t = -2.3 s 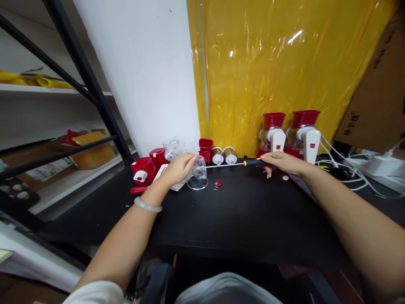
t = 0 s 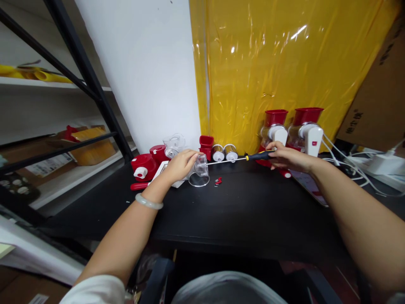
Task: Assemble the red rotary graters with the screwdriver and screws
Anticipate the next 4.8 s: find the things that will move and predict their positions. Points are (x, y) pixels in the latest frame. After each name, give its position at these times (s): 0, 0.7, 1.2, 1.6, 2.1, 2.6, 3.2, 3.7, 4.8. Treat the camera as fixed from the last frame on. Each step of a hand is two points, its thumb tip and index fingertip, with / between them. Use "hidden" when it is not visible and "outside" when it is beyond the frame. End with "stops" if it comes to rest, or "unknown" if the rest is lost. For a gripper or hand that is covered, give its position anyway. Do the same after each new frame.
right hand: (265, 155)/(266, 152) (264, 147)/(271, 162) (266, 158)/(265, 150) (263, 149)/(268, 157) (264, 152)/(261, 149) (265, 149)/(262, 147) (263, 147)/(261, 149) (262, 148)/(260, 150) (264, 152)/(260, 147)

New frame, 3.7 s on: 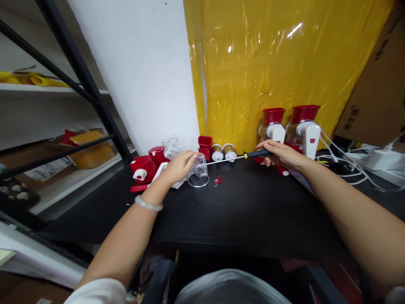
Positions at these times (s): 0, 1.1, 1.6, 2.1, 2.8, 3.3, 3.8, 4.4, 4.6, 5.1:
right hand: (261, 146)/(258, 148) (263, 150)/(258, 145) (261, 145)/(258, 146) (262, 147)/(259, 145) (264, 146)/(257, 148) (271, 153)/(269, 150) (264, 148)/(266, 155) (266, 160)/(266, 154) (267, 162)/(265, 155) (263, 150)/(271, 161)

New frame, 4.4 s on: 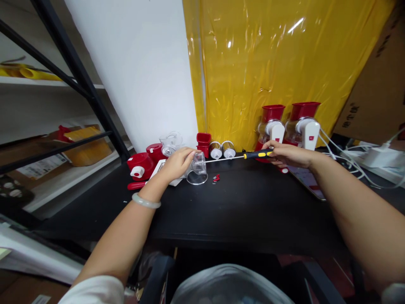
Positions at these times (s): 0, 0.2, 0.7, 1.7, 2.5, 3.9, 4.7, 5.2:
left hand: (194, 153)/(201, 153) (195, 153)/(201, 153) (194, 153)/(200, 153) (194, 153)/(200, 153) (194, 153)/(200, 153) (200, 163)/(206, 158) (202, 175)/(203, 159) (202, 174)/(203, 159)
right hand: (265, 157)/(265, 151) (265, 159)/(264, 153) (262, 148)/(269, 159) (260, 159)/(261, 155) (258, 154)/(259, 152) (256, 144)/(262, 147) (258, 142)/(260, 146) (259, 143)/(259, 148)

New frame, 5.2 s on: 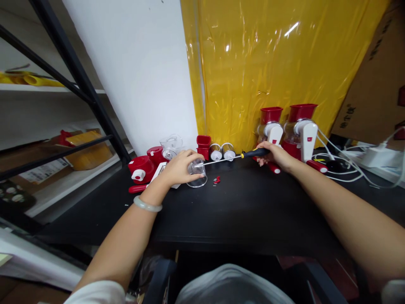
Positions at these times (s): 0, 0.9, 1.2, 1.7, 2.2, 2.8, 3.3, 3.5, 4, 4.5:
left hand: (203, 176)/(204, 161) (203, 176)/(205, 161) (203, 176)/(205, 161) (203, 176)/(205, 161) (204, 176)/(207, 160) (204, 176)/(208, 155) (203, 176)/(204, 154) stops

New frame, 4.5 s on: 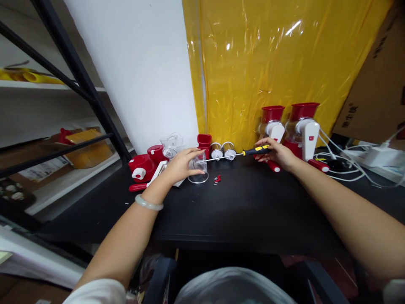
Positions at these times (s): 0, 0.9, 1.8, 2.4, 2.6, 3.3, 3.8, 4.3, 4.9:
right hand: (262, 147)/(258, 144) (266, 154)/(263, 148) (262, 141)/(261, 152) (260, 155)/(264, 153) (261, 144)/(265, 155) (261, 143)/(258, 145) (262, 148)/(258, 145) (260, 142)/(258, 148) (259, 147)/(258, 146)

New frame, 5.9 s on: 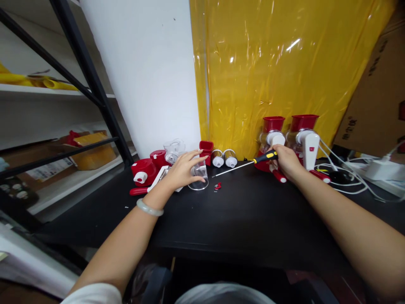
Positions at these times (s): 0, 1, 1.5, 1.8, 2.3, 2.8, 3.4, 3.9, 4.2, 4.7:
black and yellow screwdriver: (252, 162) (249, 170) (256, 159) (257, 159) (258, 158) (259, 157) (258, 158) stops
clear plastic grater housing: (198, 174) (185, 172) stops
small metal screw: hidden (217, 189) (212, 174) (215, 173) (216, 172) (217, 171) (216, 173) (216, 176) stops
left hand: (205, 181)/(207, 158) (215, 181)/(221, 174) (219, 183)/(214, 173) (218, 178)/(214, 175) (215, 176)/(217, 174) (214, 175)/(217, 173) (215, 176)/(217, 175) (216, 179)/(215, 183) (215, 180)/(212, 185) (214, 181)/(210, 186)

